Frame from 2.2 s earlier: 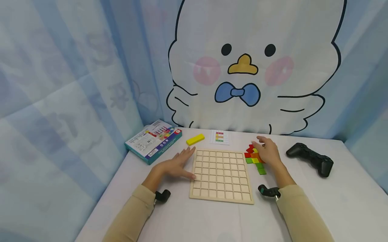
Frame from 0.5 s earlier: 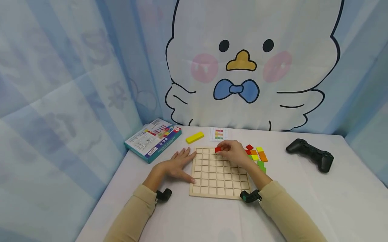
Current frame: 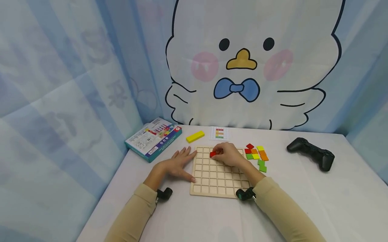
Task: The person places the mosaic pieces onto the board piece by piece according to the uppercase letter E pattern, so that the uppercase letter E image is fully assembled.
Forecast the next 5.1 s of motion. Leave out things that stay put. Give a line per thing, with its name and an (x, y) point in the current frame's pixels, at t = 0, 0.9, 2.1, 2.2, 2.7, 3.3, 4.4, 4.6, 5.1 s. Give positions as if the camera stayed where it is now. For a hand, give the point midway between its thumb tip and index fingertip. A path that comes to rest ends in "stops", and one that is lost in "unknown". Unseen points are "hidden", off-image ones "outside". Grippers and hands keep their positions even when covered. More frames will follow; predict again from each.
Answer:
red square tile: (250, 146) hidden (249, 145) (249, 145) (250, 144) (251, 142) (227, 142) (224, 146) (221, 153)
right hand: (213, 155) (233, 142) (250, 143) (249, 144) (249, 143) (250, 140) (228, 142) (226, 145) (221, 152)

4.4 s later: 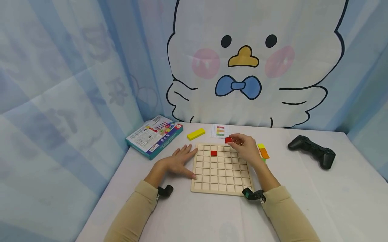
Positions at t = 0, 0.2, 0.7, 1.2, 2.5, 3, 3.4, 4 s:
red square tile: (228, 140) (225, 144) (222, 151) stops
right hand: (230, 139) (227, 143) (223, 150) (222, 151) (245, 137) (248, 145) stops

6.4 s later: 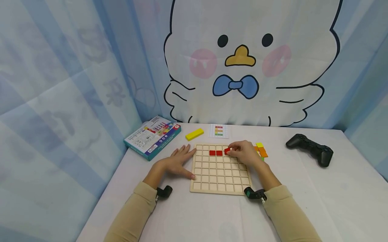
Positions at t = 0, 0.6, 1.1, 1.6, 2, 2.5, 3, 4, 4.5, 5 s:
yellow square tile: (257, 153) (257, 153) (257, 153) (257, 153) (257, 153) (255, 153) (255, 154) (254, 150) (242, 142) (230, 143)
right hand: (228, 150) (227, 152) (228, 150) (241, 141) (249, 142) (254, 151) (254, 153) (253, 148) (243, 140) (231, 144)

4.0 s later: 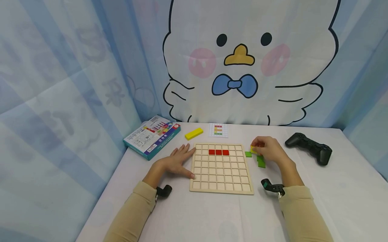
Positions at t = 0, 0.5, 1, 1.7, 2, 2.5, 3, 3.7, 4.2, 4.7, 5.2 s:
yellow square tile: (253, 149) (241, 141) (229, 142) (214, 153) (213, 157) stops
right hand: (252, 147) (243, 139) (231, 143) (216, 153) (213, 157) (213, 158) (213, 158) (230, 138) (246, 134) (252, 140) (253, 146)

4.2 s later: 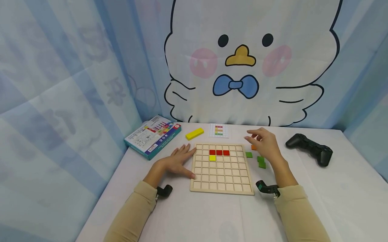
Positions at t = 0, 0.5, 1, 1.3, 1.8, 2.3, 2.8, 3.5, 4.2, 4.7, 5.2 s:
orange square tile: (254, 148) (254, 148) (254, 147) (254, 147) (253, 146) (244, 143) (229, 147) (213, 161) (213, 163) stops
right hand: (246, 134) (253, 140) (253, 147) (254, 147) (253, 146) (243, 144) (228, 148) (213, 162) (212, 165) (214, 157) (225, 146)

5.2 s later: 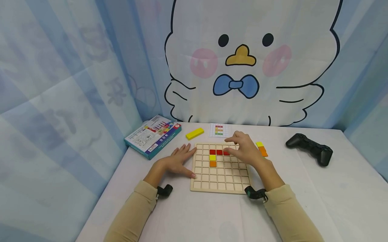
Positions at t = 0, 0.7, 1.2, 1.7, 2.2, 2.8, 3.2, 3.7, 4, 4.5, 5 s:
orange square tile: (264, 154) (264, 154) (264, 154) (264, 154) (264, 154) (264, 154) (264, 154) (264, 154) (264, 152) (257, 147) (236, 151)
right hand: (225, 146) (242, 139) (255, 140) (262, 147) (263, 152) (264, 153) (265, 154) (265, 154) (265, 153) (257, 148) (238, 152)

